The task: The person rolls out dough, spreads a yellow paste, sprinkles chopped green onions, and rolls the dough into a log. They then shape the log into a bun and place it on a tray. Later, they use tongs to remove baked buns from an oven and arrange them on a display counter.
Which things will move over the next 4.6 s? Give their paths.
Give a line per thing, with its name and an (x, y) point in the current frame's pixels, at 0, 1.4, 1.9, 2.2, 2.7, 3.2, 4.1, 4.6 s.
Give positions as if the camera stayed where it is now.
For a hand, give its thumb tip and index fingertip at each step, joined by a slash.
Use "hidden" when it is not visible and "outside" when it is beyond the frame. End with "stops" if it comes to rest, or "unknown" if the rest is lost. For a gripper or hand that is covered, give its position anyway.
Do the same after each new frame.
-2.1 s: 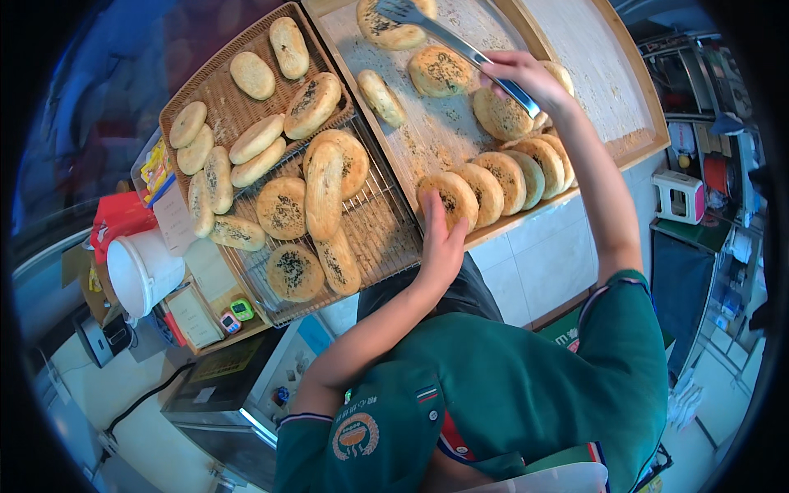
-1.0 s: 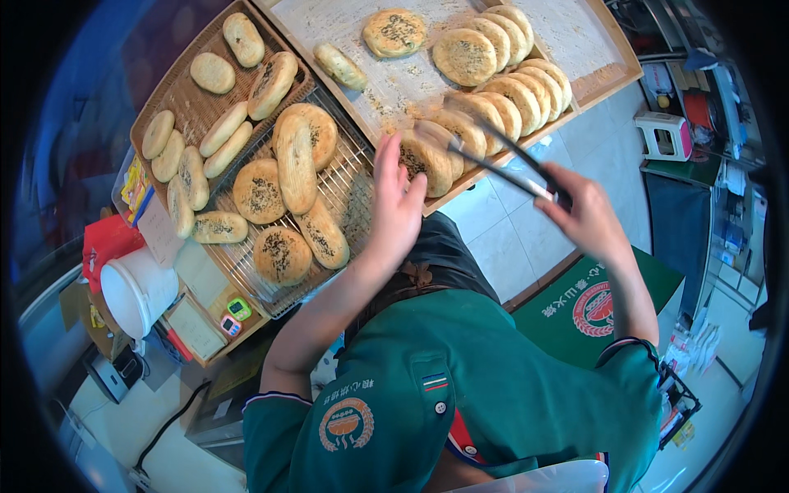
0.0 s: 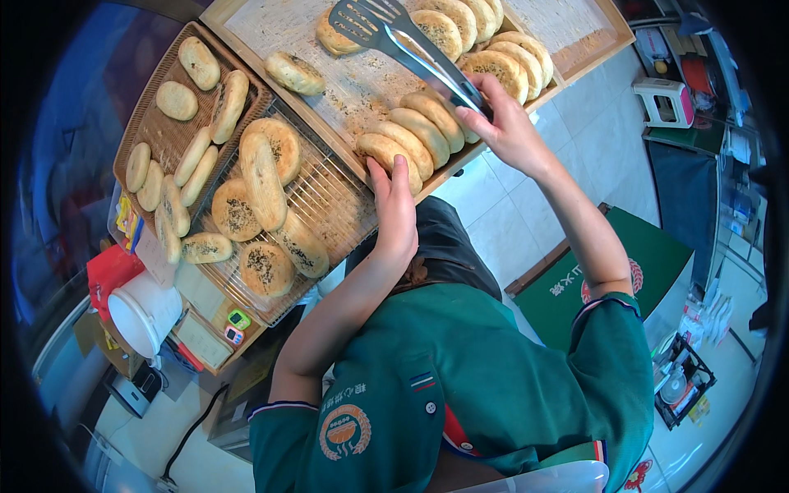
metal tongs: (413, 52) outside (364, 70) (363, 43) outside (433, 159) (306, 169) (331, 200)
round black-sesame flatbread: (341, 30) outside stops
small round black-sesame flatbread: (295, 73) (295, 73) (295, 73) (310, 39) outside stops
long oval flatbread: (263, 181) (263, 181) (263, 181) (263, 181) (263, 181) (263, 181) (225, 142) (269, 204)
left hand: (397, 153)/(381, 153) (349, 346)/(346, 349) (333, 323)/(335, 323) (339, 326)/(340, 325) (347, 326)/(350, 327) (340, 315)/(340, 315) (330, 323)/(332, 322) (350, 329)/(354, 328)
right hand: (461, 111)/(465, 88) outside (415, 94)/(418, 75) (401, 56)/(398, 49) outside (478, 184)/(459, 167) (348, 184)/(339, 168) (373, 218)/(364, 197)

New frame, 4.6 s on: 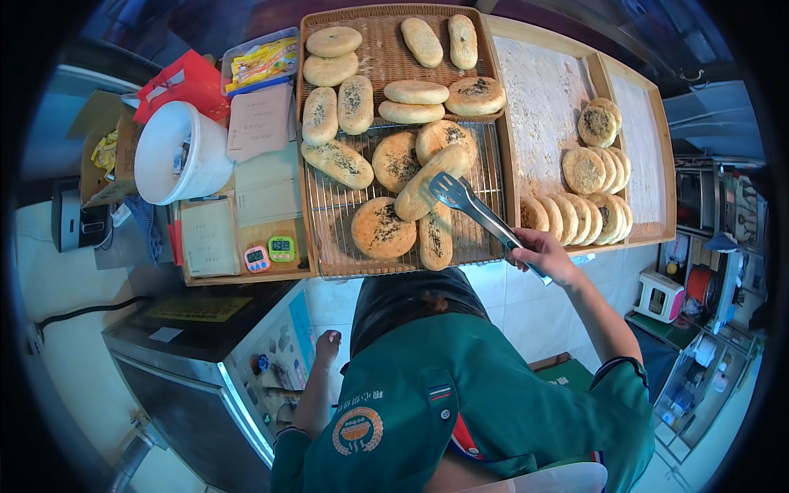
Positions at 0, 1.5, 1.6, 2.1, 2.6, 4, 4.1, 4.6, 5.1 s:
metal tongs: (483, 219) (507, 229) (521, 231) (520, 228) (484, 262) (551, 219) (554, 216) (543, 214) (430, 208)
long oval flatbread: (432, 182) (377, 49) stops
large round sesame flatbread: (446, 144) (476, 165) (504, 169) (525, 139) (525, 139) (525, 139) (525, 139) (525, 149) (521, 141)
oval black-sesame flatbread: (435, 237) (435, 237) (435, 237) (435, 237) (448, 220) (409, 41) stops
round black-sesame flatbread: (383, 228) (383, 228) (383, 228) (383, 228) (383, 228) (555, 158) (560, 158) (540, 163) (536, 161)
left hand: (337, 332)/(339, 334) (379, 242)/(355, 199) (382, 242)/(360, 203) (411, 268)/(404, 233) (403, 269)/(401, 242) (417, 218)/(423, 195) (464, 184)/(473, 160) (506, 160)/(521, 142) (373, 128)/(366, 100)
right hand: (512, 251)/(503, 234) (519, 255)/(504, 259) (535, 257)/(520, 262) (530, 254)/(509, 246) (500, 288)/(491, 275) (558, 239)/(535, 230) (560, 228)/(538, 216) (554, 223)/(535, 217) (446, 235)/(439, 240)

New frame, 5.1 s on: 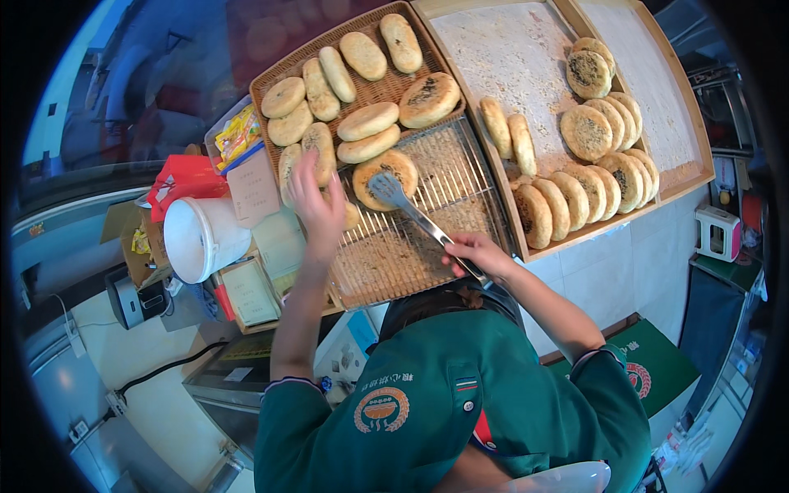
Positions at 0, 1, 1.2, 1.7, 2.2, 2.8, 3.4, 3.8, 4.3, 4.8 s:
metal tongs: (425, 226) (557, 187) (594, 179) (583, 169) (567, 183) (542, 199) (513, 102) (493, 91) (598, 156) (594, 176)
round black-sesame flatbread: (523, 144) (523, 144) (523, 144) (523, 144) (521, 133) (514, 127) stops
round black-sesame flatbread: (385, 180) (544, 112) (542, 115) (549, 130) (546, 144) stops
round black-sesame flatbread: (429, 100) (429, 100) (429, 100) (429, 100) (429, 100) (429, 100) (429, 100) (429, 83) (585, 118) (552, 135)
left hand: (337, 176)/(319, 153) (320, 91)/(296, 76) (368, 56)/(359, 36) (543, 97)/(525, 115) (520, 141)/(521, 98) (335, 95)/(305, 104) (387, 132)/(361, 92) (382, 129)/(362, 100) (537, 155)/(563, 145) (501, 170)/(512, 120)
right hand: (447, 249)/(444, 254) (576, 224)/(555, 228) (608, 225)/(624, 194) (609, 212)/(611, 181) (592, 230)/(603, 203) (565, 251)/(577, 223) (563, 123)/(537, 88) (529, 107)/(517, 87) (607, 201)/(611, 183) (609, 223)/(620, 199)

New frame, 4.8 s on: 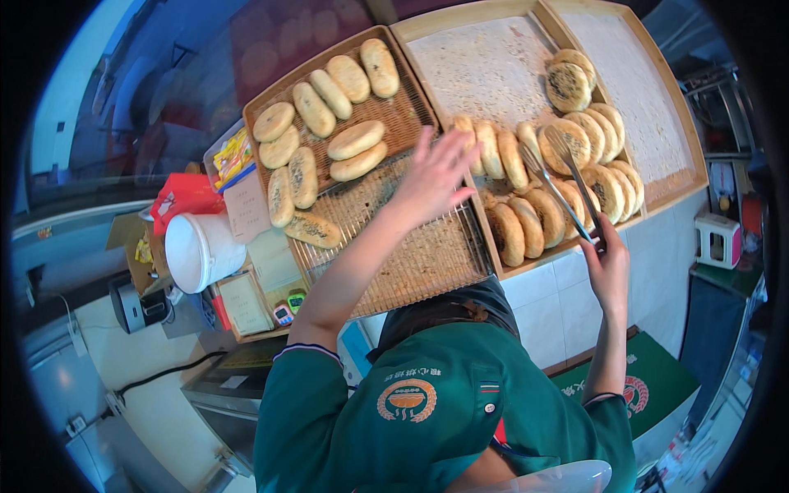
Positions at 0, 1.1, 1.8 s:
metal tongs: (570, 191) (405, 272) (448, 166)
oval black-sesame flatbread: (312, 229) (312, 229) (388, 122)
left hand: (474, 189)/(482, 140) (300, 226)/(292, 216) (341, 207)/(325, 186)
right hand: (585, 238)/(597, 213) (427, 286)/(422, 277) (459, 183)/(455, 188)

